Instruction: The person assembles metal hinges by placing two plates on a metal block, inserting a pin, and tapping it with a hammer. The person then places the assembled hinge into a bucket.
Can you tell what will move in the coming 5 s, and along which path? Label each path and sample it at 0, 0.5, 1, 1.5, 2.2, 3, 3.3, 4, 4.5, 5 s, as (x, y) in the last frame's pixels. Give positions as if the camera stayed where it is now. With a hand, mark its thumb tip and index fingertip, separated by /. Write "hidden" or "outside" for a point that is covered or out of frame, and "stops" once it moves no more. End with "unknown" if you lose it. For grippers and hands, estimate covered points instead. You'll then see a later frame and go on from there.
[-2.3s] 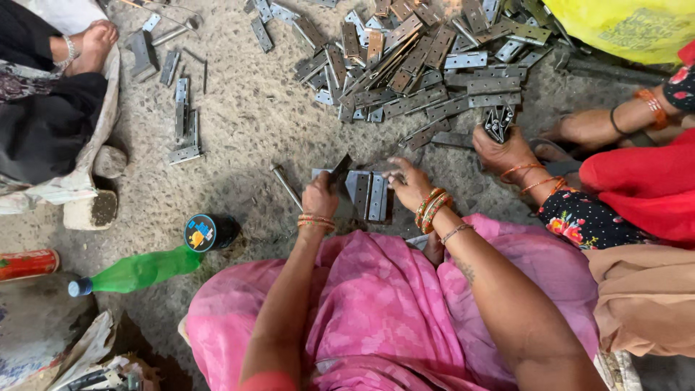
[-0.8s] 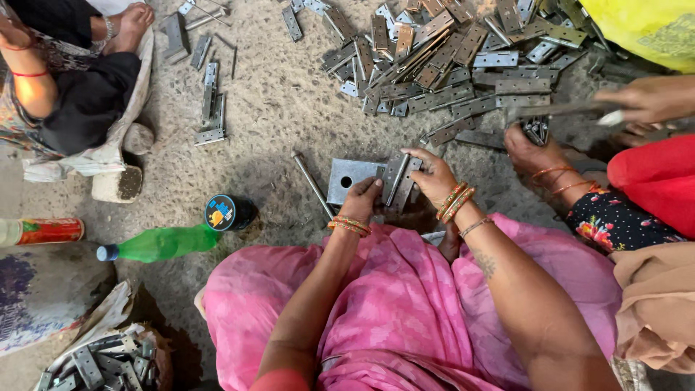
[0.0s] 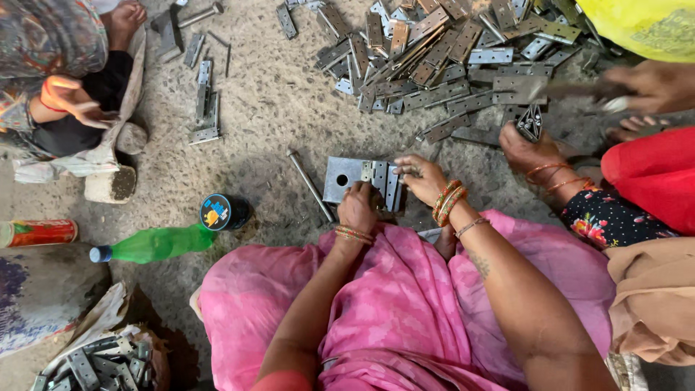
stack of steel hinges: (529, 123) (529, 123) (529, 123) (529, 123) (431, 194) (433, 179) (439, 177) stops
left hand: (376, 196)/(371, 192) (373, 191)/(371, 185) (360, 182)/(359, 176) (309, 195)/(308, 191) (317, 183)/(316, 180) (335, 185)/(337, 183) (346, 179)/(351, 176) (351, 179)/(357, 177) stops
right hand: (401, 178)/(393, 162) (400, 177)/(392, 163) (405, 177)/(396, 164) (422, 186)/(414, 167) (425, 194)/(429, 180) (421, 141)/(464, 124) (428, 165)/(468, 137) (436, 165)/(464, 141) stops

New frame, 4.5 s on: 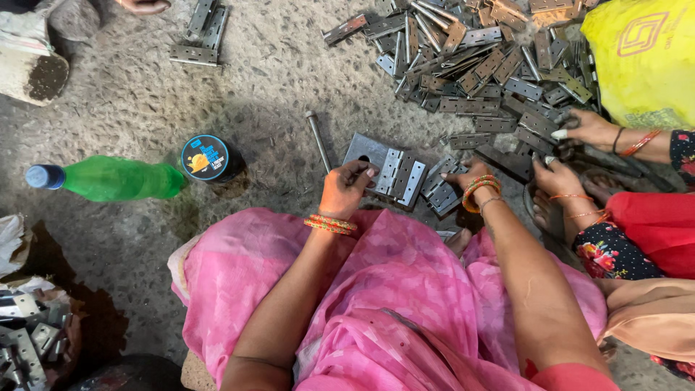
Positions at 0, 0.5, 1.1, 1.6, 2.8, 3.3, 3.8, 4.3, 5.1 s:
stack of steel hinges: (444, 187) (444, 190) (454, 196) (457, 190) (430, 253) (443, 262) (413, 175) outside hidden
left hand: (370, 170)/(374, 170) (370, 172)/(373, 171) (365, 167)/(367, 165) (383, 172)/(388, 174) (400, 275)/(417, 258) (435, 285)/(447, 278) (409, 250)/(410, 218) outside (253, 232)/(269, 214)
right hand: (438, 175)/(463, 161) (438, 179)/(462, 163) (450, 185)/(473, 174) (468, 180)/(467, 164) (440, 239)/(430, 221) (448, 247)/(434, 232) (443, 137)/(420, 116) (444, 153)/(433, 138) (493, 190)/(491, 187)

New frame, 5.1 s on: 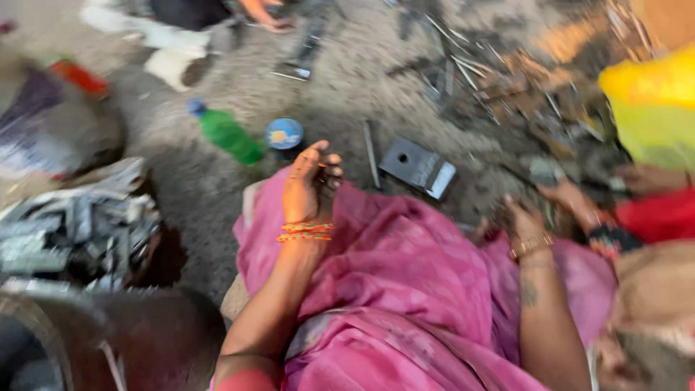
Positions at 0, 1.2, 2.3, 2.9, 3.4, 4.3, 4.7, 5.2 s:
steel hinge: hidden hidden (412, 123) (412, 141) (453, 164) (463, 169) (463, 165) (464, 172)
left hand: (311, 151)/(324, 144) (438, 132)/(438, 126) (413, 119)/(407, 125) (401, 152)/(400, 143) (443, 177)/(440, 167) (448, 178)/(448, 174) (448, 171)/(451, 169) (446, 180)/(451, 172)
right hand: (506, 194)/(505, 193) (468, 173)/(470, 166) (448, 180)/(452, 174) (447, 181)/(449, 175) (448, 172)/(451, 170) (457, 169)/(462, 156) (458, 169)/(464, 158) (456, 182)/(456, 174)

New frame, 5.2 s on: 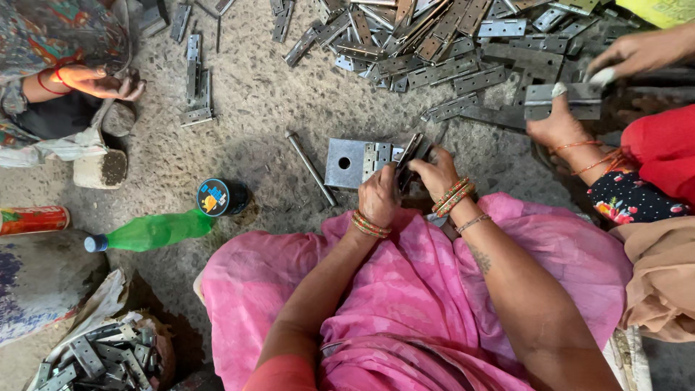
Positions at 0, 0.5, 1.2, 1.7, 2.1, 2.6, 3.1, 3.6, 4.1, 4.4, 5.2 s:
steel hinge: (409, 159) (407, 160) (394, 170) (379, 169) (379, 169) (379, 169) (379, 169) (379, 169) (379, 169) (379, 169) hidden
steel hinge: hidden hidden hidden hidden hidden hidden hidden hidden (367, 107) (320, 92) (417, 157)
left hand: (392, 177)/(393, 166) (390, 178)/(393, 162) (379, 185)/(387, 181) (350, 172)/(340, 172) (370, 182)/(357, 174) (404, 188)/(407, 157) (417, 125)/(417, 110) (394, 66)/(395, 52) (361, 111)/(360, 103) (321, 109)/(320, 102) (410, 180)/(398, 170)
right hand: (412, 164)/(409, 153) (408, 161)/(403, 145) (399, 178)/(392, 168) (461, 117)/(461, 109) (504, 101)/(501, 96) (418, 168)/(435, 139) (413, 163)/(411, 152) (410, 167)/(413, 158) (407, 169)/(409, 159) (411, 165)/(413, 155) (406, 156)/(410, 158)

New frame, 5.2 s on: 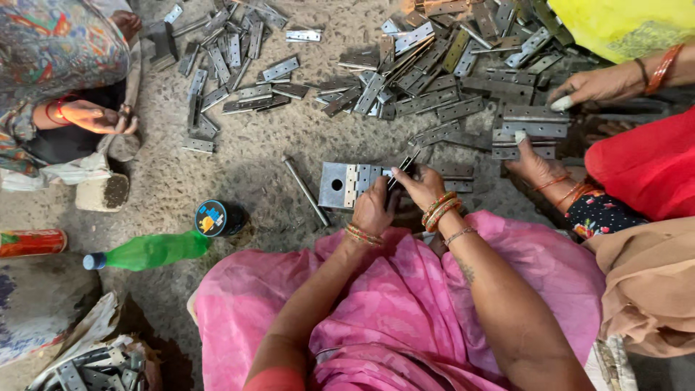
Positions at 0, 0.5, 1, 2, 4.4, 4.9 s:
steel hinge: (403, 172) (396, 179) (398, 183) (329, 171) hidden hidden
left hand: (397, 192)/(386, 183) (386, 182)/(387, 183) (388, 189)/(384, 189) (327, 174)/(323, 177) (297, 156)/(300, 155) (305, 147)/(306, 143)

